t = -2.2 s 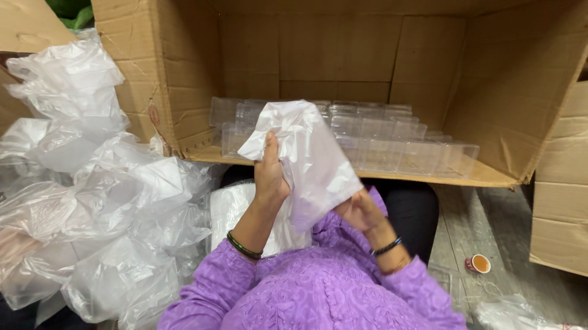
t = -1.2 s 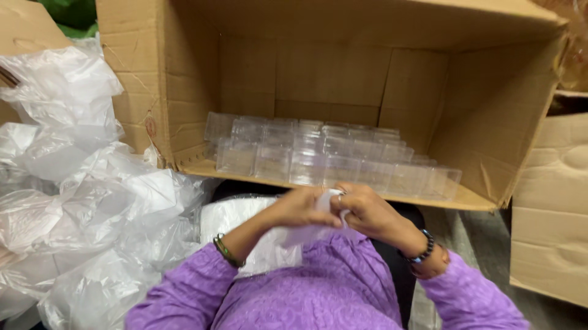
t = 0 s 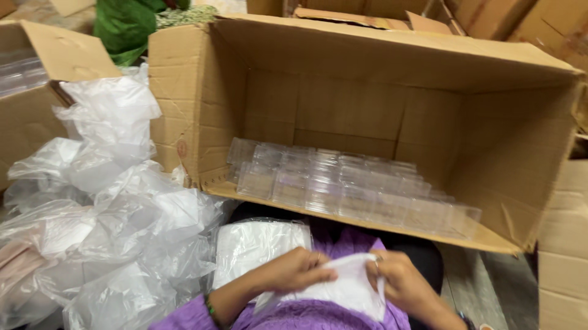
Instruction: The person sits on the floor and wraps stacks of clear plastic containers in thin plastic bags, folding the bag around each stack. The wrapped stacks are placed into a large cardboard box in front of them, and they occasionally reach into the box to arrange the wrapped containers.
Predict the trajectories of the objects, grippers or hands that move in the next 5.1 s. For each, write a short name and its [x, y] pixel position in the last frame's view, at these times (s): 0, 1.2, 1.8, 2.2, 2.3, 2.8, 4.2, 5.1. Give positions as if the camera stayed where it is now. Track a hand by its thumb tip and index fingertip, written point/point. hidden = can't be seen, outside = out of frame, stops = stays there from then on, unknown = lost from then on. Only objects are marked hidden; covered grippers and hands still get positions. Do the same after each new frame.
bunch of thin plastic bags: [340, 286] [283, 218] [267, 208] [292, 238] [290, 236] [288, 246] [273, 251] [274, 253]
left hand: [335, 280]/[331, 277] [260, 204]/[277, 193] [257, 190]/[264, 179] [283, 211]/[292, 206] [281, 210]/[285, 206] [279, 208]/[287, 207] [274, 218]/[273, 215] [278, 210]/[277, 213]
right hand: [367, 275]/[377, 279] [316, 229]/[318, 209] [313, 229]/[331, 200] [303, 212]/[296, 205] [299, 215]/[295, 209] [294, 213]/[294, 223] [293, 213]/[290, 214] [286, 212]/[285, 212]

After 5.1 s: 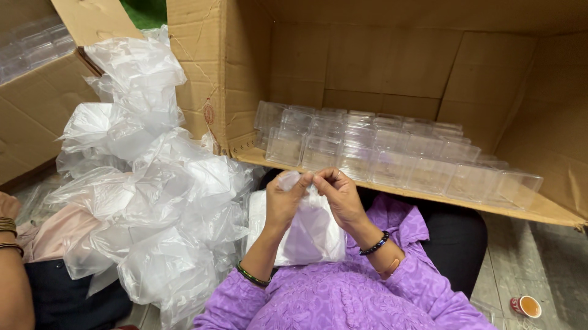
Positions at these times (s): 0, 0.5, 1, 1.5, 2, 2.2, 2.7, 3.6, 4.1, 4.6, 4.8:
bunch of thin plastic bags: [305, 220] [262, 244] [263, 186] [263, 177] [267, 207] [274, 192] [308, 194] [276, 256] [274, 249] [275, 267] [268, 271]
clear plastic container: hidden hidden [291, 156] [289, 152] [288, 176] [289, 163] [330, 167] [287, 214] [289, 211] [302, 216] [313, 200]
thin plastic bag: hidden [292, 205] [289, 177] [286, 163] [289, 189] [290, 176] [330, 169] [291, 223] [291, 220] [302, 220] [313, 202]
left hand: [309, 177]/[308, 180] [256, 191]/[267, 182] [267, 143]/[269, 142] [267, 134]/[269, 133] [263, 163]/[266, 156] [265, 146]/[269, 139] [305, 147]/[314, 142] [255, 206]/[266, 193] [262, 201]/[269, 196] [281, 209]/[289, 211] [264, 217]/[280, 209]
right hand: [317, 180]/[316, 179] [321, 182]/[317, 177] [308, 144]/[311, 144] [311, 139]/[308, 147] [313, 163]/[314, 170] [313, 152]/[312, 160] [356, 159]/[354, 164] [318, 202]/[320, 204] [315, 196]/[315, 200] [306, 210]/[307, 207] [297, 200]/[299, 194]

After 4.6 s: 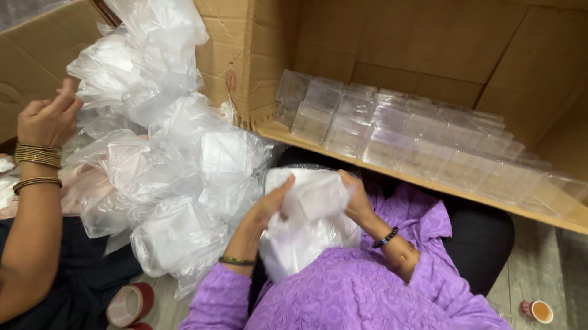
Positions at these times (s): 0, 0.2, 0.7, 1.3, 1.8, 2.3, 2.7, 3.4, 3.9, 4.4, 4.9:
bunch of thin plastic bags: [285, 243] [281, 249] [247, 160] [317, 181] [330, 185] [316, 210] [303, 154] [315, 157] [278, 226] [250, 208] [250, 147]
clear plastic container: [317, 195] [333, 182] [201, 100] [197, 97] [197, 97] [197, 97] [197, 97] [197, 97] [197, 97] hidden hidden
clear plastic container: hidden hidden hidden hidden hidden hidden [340, 133] [345, 130] [305, 192] [273, 110] [200, 75]
thin plastic bag: [317, 200] [333, 184] [199, 102] [193, 97] [193, 97] [193, 97] [193, 97] [193, 97] [193, 97] hidden hidden
thin plastic bag: hidden hidden hidden hidden hidden [337, 199] [330, 162] [341, 137] [305, 201] [269, 114] [196, 75]
left hand: [296, 186]/[304, 188] [281, 195]/[298, 187] [254, 123]/[242, 110] [330, 148]/[320, 156] [336, 159]/[336, 171] [325, 174]/[329, 184] [324, 113]/[325, 113] [336, 103]/[334, 117] [284, 167]/[285, 172] [259, 127]/[263, 121] [257, 94]/[255, 89]
right hand: [323, 190]/[324, 187] [316, 180]/[318, 174] [320, 164]/[321, 152] [355, 157]/[354, 155] [360, 161]/[358, 163] [363, 171]/[361, 177] [364, 132]/[367, 131] [369, 116]/[367, 121] [327, 175]/[320, 178] [328, 180]/[329, 181] [334, 164]/[330, 158]

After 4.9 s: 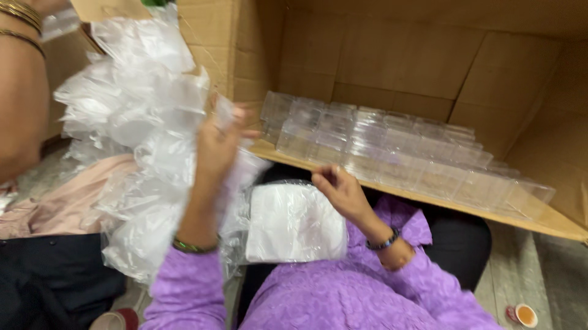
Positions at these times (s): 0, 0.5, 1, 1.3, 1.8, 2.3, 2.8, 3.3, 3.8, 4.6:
bunch of thin plastic bags: [235, 165] [316, 204] [324, 202] [325, 220] [307, 201] [318, 181] [276, 240] [272, 251] [308, 241] [321, 241]
clear plastic container: hidden hidden hidden hidden [355, 165] [353, 159] [299, 198] [296, 205] [317, 166] hidden
thin plastic bag: hidden hidden hidden hidden [339, 204] [349, 178] [301, 214] [296, 208] [315, 168] hidden
left hand: [241, 115]/[239, 110] [319, 169]/[330, 160] [333, 187]/[329, 184] [338, 187]/[336, 196] [334, 160]/[335, 160] [342, 135]/[336, 150] [278, 181]/[281, 188] [269, 190]/[274, 189] [298, 198]/[301, 193] [311, 200]/[336, 208]
right hand: [317, 179]/[314, 173] [345, 181]/[347, 170] [356, 182]/[352, 183] [358, 191]/[355, 195] [378, 176]/[380, 169] [380, 145]/[378, 151] [323, 179]/[320, 184] [311, 206]/[309, 200] [325, 185]/[317, 174] [342, 223]/[345, 193]

